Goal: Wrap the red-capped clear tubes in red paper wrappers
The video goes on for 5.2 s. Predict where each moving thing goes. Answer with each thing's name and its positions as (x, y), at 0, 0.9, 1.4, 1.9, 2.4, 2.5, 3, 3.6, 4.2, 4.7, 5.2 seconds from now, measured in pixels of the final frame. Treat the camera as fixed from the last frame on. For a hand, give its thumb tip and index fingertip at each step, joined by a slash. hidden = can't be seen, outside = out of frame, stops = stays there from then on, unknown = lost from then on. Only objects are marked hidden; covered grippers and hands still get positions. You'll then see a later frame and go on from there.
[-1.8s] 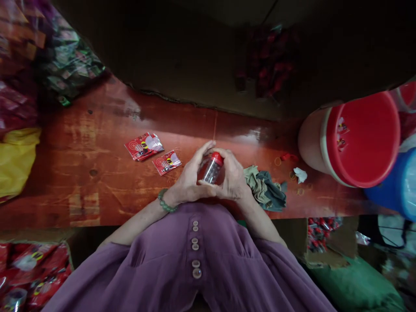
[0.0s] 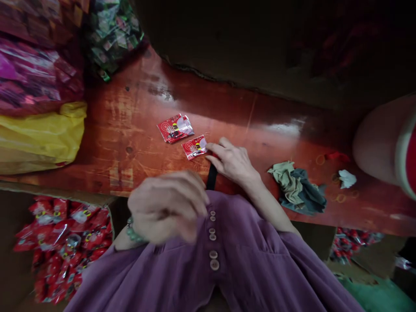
red-capped clear tube: hidden (229, 161) (232, 167) (236, 175) (229, 187) (229, 186) (229, 190) (228, 185) (226, 180) (222, 167) (212, 164)
red printed wrapper: (195, 147) (197, 153) (198, 157) (200, 161) (202, 163) (202, 164) (210, 172) (217, 180) (219, 173) (212, 159) (198, 155)
left hand: (202, 206)/(196, 199) (200, 159)/(199, 162) (195, 159)/(199, 159) (206, 172)/(206, 169) (208, 174)/(209, 172) (208, 175)/(209, 172) (212, 182)/(215, 180) (214, 185)/(217, 184) (216, 180)/(227, 179) (205, 172)/(204, 162) (211, 159)/(210, 160)
right hand: (209, 155)/(208, 149) (217, 156)/(216, 147) (208, 163)/(203, 151) (234, 175)/(231, 159) (230, 186)/(230, 168) (229, 186)/(231, 172) (223, 178)/(224, 171) (222, 174)/(219, 175) (221, 165)/(221, 171) (227, 155)/(224, 161) (217, 154)/(212, 158)

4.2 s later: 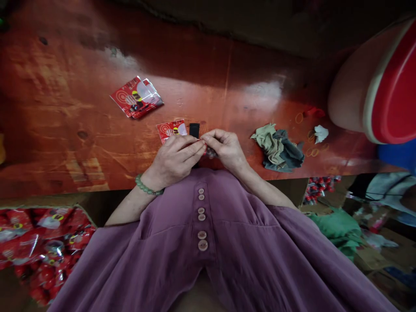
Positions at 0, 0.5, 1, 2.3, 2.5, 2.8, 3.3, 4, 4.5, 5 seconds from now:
red-capped clear tube: (209, 151) (201, 136) (189, 134) (186, 115) (188, 115) (187, 113) (190, 112) (189, 116) (186, 113) (183, 109)
red printed wrapper: (201, 146) (189, 129) (170, 125) (163, 105) (161, 103) (161, 96) (163, 97) (166, 99) (159, 96) (158, 93)
left hand: (199, 153)/(210, 150) (182, 144)/(181, 134) (185, 127)/(186, 131) (176, 110)/(179, 117) (174, 108)/(178, 118) (178, 105)/(177, 109) (175, 107)/(182, 112) (185, 102)/(189, 104) (179, 106)/(190, 104) (175, 100)/(182, 99)
right hand: (200, 135)/(203, 142) (205, 121)/(203, 129) (192, 120)/(188, 127) (183, 123)/(178, 103) (184, 119)/(179, 104) (183, 122)/(180, 101) (187, 118)/(187, 106) (181, 123)/(187, 120) (178, 119)/(182, 125) (175, 117)/(179, 119)

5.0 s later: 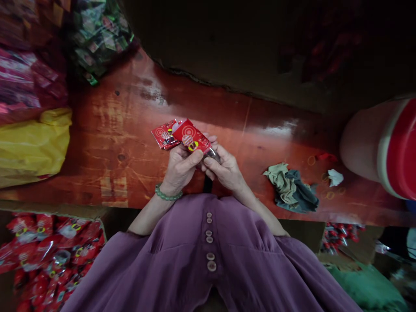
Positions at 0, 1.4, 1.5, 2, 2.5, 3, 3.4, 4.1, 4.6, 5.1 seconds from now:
red-capped clear tube: (209, 152) (204, 151) (203, 152) (201, 152) (203, 154) (206, 154) (206, 153) (204, 154) (204, 157) (201, 152)
red printed wrapper: (192, 139) (186, 136) (187, 137) (185, 137) (186, 137) (188, 137) (189, 138) (187, 138) (185, 144) (182, 143)
left hand: (206, 149)/(209, 144) (199, 144)/(202, 142) (200, 145)/(201, 142) (198, 141)/(199, 143) (195, 142)/(196, 145) (196, 146)/(199, 152) (196, 146)/(200, 149) (198, 149)/(200, 148) (198, 150)/(200, 146) (194, 147)/(192, 139)
right hand: (202, 157)/(203, 156) (200, 158)/(199, 153) (201, 159)/(199, 152) (198, 159)/(196, 146) (200, 162)/(197, 140) (203, 158)/(202, 141) (203, 160)/(202, 140) (199, 162)/(201, 143) (197, 163)/(202, 160) (197, 158)/(198, 153)

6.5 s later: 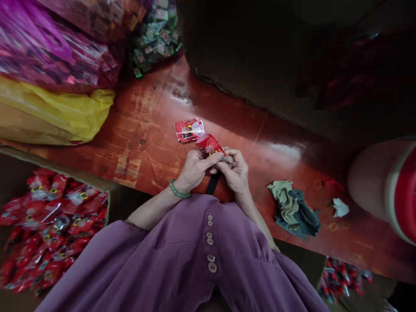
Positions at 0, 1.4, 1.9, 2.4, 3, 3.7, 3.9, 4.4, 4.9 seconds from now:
red printed wrapper: (204, 162) (204, 162) (201, 155) (210, 157) (212, 156) (216, 165) (212, 170) (215, 171) (211, 170)
red-capped clear tube: hidden hidden hidden hidden hidden (240, 165) (232, 170) (237, 167) (238, 169)
right hand: (216, 163)/(222, 157) (206, 165)/(208, 154) (208, 165)/(204, 161) (272, 114)/(263, 114) (289, 97)/(297, 87) (232, 168)/(232, 152) (224, 178)/(226, 159) (232, 170)/(234, 158) (243, 170)/(240, 158)

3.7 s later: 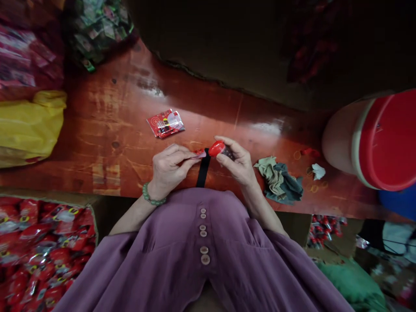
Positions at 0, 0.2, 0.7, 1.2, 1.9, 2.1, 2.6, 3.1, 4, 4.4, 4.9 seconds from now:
red printed wrapper: (198, 155) (195, 160) (199, 161) (195, 161) (196, 160) (197, 162) (196, 162) (196, 165) (194, 157) (195, 145) (191, 138)
red-capped clear tube: (222, 150) (215, 157) (219, 153) (221, 154) (213, 157) (212, 160) (215, 159) (214, 166) (212, 158) (215, 152) (211, 147)
left hand: (200, 157)/(199, 156) (202, 162)/(199, 162) (202, 162)/(199, 162) (197, 162)/(193, 164) (201, 163)/(197, 164) (202, 166)/(200, 165) (203, 167)/(203, 164) (205, 168)/(205, 167) (205, 158)/(203, 149) (205, 154)/(201, 150) (205, 143)/(205, 143)
right hand: (215, 155)/(213, 139) (208, 166)/(207, 147) (215, 157)/(215, 145) (224, 154)/(222, 143) (207, 164)/(202, 151) (208, 167)/(200, 155) (210, 166)/(202, 153) (211, 172)/(199, 158) (205, 166)/(205, 157) (205, 157)/(207, 145) (198, 156)/(202, 137)

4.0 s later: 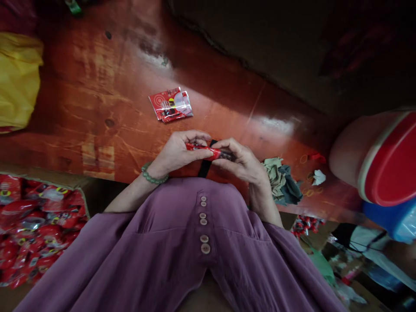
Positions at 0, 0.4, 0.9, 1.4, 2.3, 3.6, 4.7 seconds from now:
red printed wrapper: (200, 150) (203, 138) (200, 129) (208, 123) (204, 139) (208, 124) (204, 120)
red-capped clear tube: (220, 154) (225, 148) (221, 142) (224, 139) (218, 157) (222, 146) (222, 142)
left hand: (213, 154)/(211, 142) (214, 150)/(209, 144) (217, 137)/(215, 137) (223, 134)/(219, 138) (220, 155)/(217, 150) (211, 130)/(213, 137) (223, 131)/(218, 130)
right hand: (212, 162)/(212, 151) (214, 153)/(217, 139) (206, 151)/(213, 128) (216, 144)/(215, 126) (206, 161)/(209, 140) (220, 148)/(220, 139) (211, 148)/(214, 133)

